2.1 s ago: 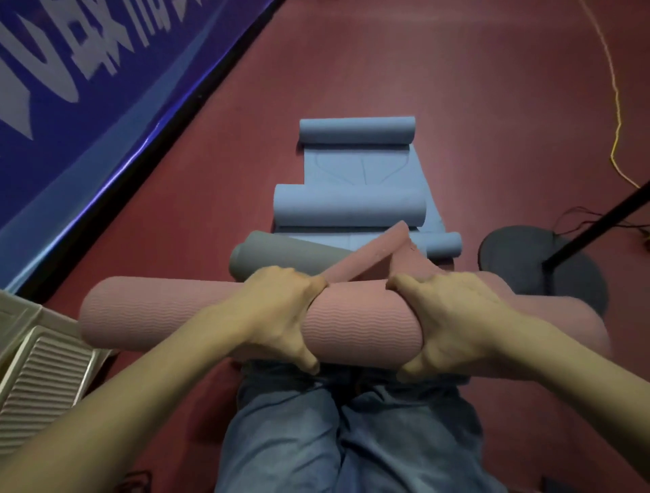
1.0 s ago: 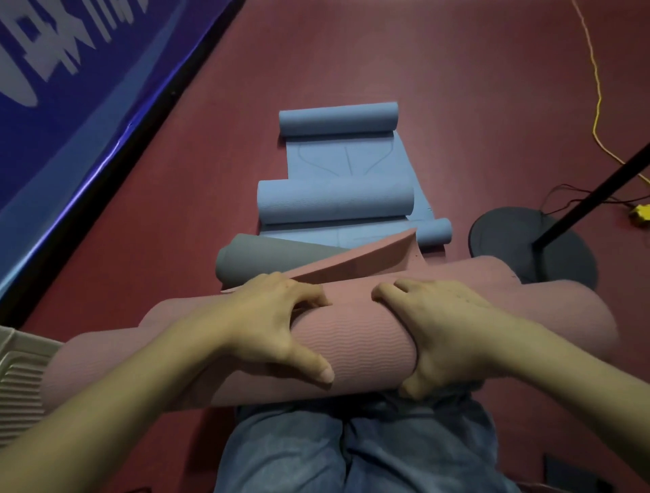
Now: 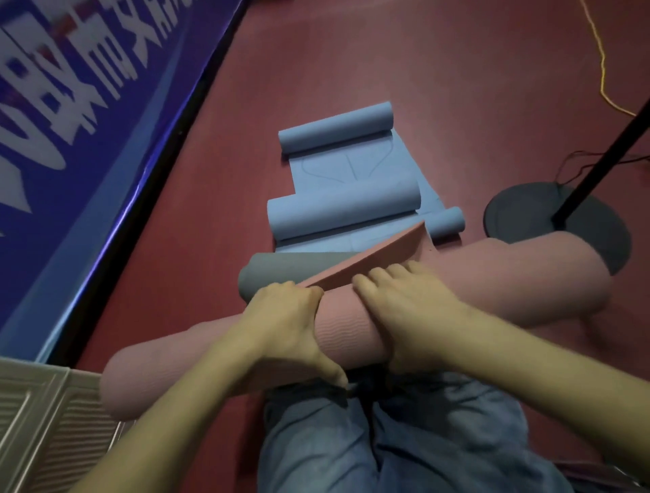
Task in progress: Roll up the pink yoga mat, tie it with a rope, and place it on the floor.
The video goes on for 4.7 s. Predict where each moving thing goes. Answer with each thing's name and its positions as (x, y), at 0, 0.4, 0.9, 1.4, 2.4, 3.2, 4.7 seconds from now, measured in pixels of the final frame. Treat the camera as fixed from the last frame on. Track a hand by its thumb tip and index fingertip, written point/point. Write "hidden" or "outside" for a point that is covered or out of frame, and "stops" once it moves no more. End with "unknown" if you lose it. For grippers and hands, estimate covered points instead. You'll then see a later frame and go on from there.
pink yoga mat: (345, 325) (351, 315) (349, 303) (344, 299) (356, 359) (354, 333) (354, 310)
left hand: (348, 380)/(318, 314) (353, 384)/(326, 295) (348, 362)/(317, 294) (338, 356)/(315, 290) (311, 441)/(264, 367) (322, 382)/(310, 312) (312, 338)/(312, 279)
right hand: (392, 360)/(362, 293) (391, 354)/(366, 291) (382, 338)/(355, 273) (380, 337)/(348, 272) (433, 404)/(385, 313) (430, 351)/(395, 291) (408, 310)/(402, 269)

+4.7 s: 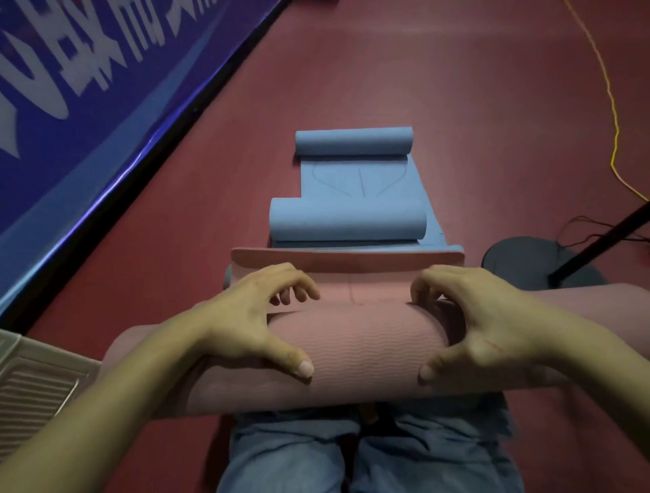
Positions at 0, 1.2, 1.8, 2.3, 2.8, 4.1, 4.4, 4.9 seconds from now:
pink yoga mat: (361, 348) (370, 394) (378, 342) (380, 361) (364, 372) (372, 374) (371, 337) (371, 343)
left hand: (309, 371)/(318, 302) (289, 478)/(301, 372) (314, 385)/(318, 297) (312, 446)/(304, 340) (275, 414)/(304, 322) (277, 396)/(290, 330) (300, 303)/(309, 284) (298, 417)/(316, 305)
right hand: (423, 363)/(421, 314) (455, 478)/(410, 350) (440, 430)/(424, 293) (448, 392)/(436, 327) (447, 429)/(403, 325) (437, 377)/(420, 318) (424, 422)/(402, 283) (437, 406)/(392, 293)

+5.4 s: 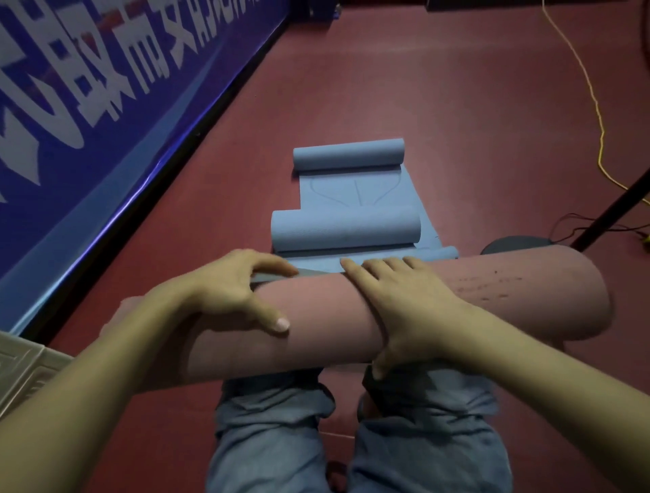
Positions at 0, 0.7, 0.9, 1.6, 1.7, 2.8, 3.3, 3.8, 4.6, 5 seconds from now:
pink yoga mat: (345, 320) (254, 197) (281, 244) (308, 342) (293, 339) (96, 341) hidden hidden (158, 353) (196, 333)
black rope loop: hidden hidden hidden hidden hidden outside outside outside (19, 346) (178, 325)
left hand: (282, 329)/(296, 278) (279, 270)/(257, 249) (308, 306)/(292, 281) (305, 369)/(290, 298) (283, 367)/(269, 291) (119, 487)/outside unknown
right hand: (378, 382)/(344, 262) (325, 283)/(332, 188) (304, 299)/(303, 206) (317, 371)/(315, 291) (302, 370)/(302, 286) (87, 368)/(114, 332) unknown

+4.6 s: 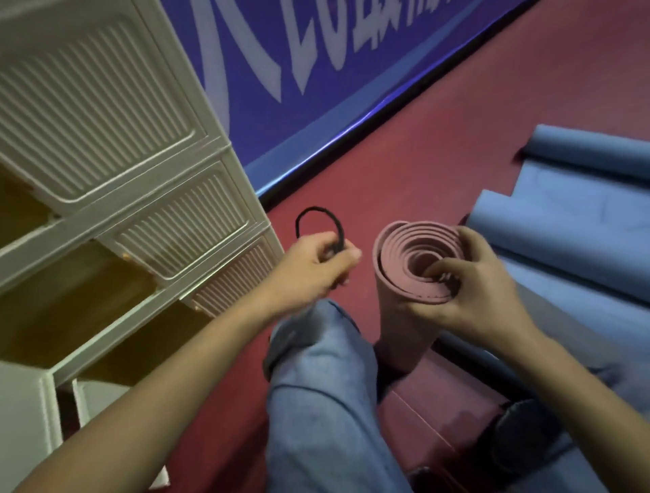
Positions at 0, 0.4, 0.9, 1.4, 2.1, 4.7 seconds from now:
pink yoga mat: (414, 290) (414, 284) (404, 281) (414, 319) (393, 317) (445, 249)
black rope loop: (325, 222) (423, 271) (442, 276) (482, 260) (467, 317) hidden
left hand: (352, 251)/(350, 263) (433, 313)/(445, 279) (452, 345)/(437, 315) (455, 376)/(457, 342) (453, 263)/(444, 225) (456, 295)/(424, 225)
right hand: (402, 310)/(421, 279) (460, 324)/(452, 267) (481, 321)/(488, 323) (538, 265)/(550, 266) (481, 310)/(493, 325) (460, 277)/(455, 267)

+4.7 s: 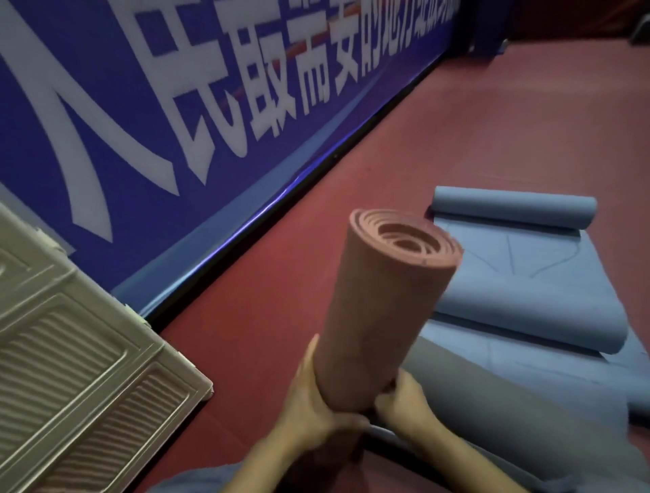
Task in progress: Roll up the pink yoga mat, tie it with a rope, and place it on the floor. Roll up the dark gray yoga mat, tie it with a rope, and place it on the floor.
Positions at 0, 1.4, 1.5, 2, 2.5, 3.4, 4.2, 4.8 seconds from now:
pink yoga mat: (374, 320) (188, 431) stops
dark gray yoga mat: (503, 412) (503, 412) (503, 412) (503, 412) (462, 403) (547, 373) outside outside
left hand: (371, 436)/(321, 336) (196, 430)/(200, 418) (235, 398)/(240, 392) (408, 441)/(397, 424) (404, 438)/(406, 425) (453, 423)/(460, 433) outside outside
right hand: (376, 395)/(368, 381) (393, 425)/(397, 427) (430, 417)/(432, 416) (541, 448)/(543, 453) (508, 399)/(511, 406) outside/(616, 386) outside outside

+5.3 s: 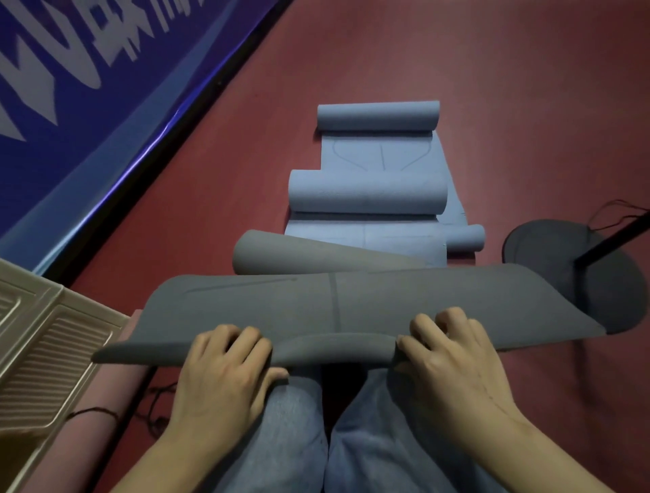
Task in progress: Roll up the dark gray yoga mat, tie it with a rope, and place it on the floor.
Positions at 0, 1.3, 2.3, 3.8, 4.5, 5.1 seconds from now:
dark gray yoga mat: (340, 310) (340, 308) (344, 317) (337, 320) (335, 332) (333, 328)
left hand: (284, 363)/(259, 359) (248, 341)/(240, 352) (261, 341)/(243, 357) (275, 360)/(258, 345) (268, 365)/(253, 368) (269, 357)/(256, 357)
right hand: (413, 378)/(421, 365) (406, 330)/(406, 341) (420, 326)/(422, 337) (408, 378)/(428, 363) (415, 379)/(427, 373) (404, 391)/(418, 369)

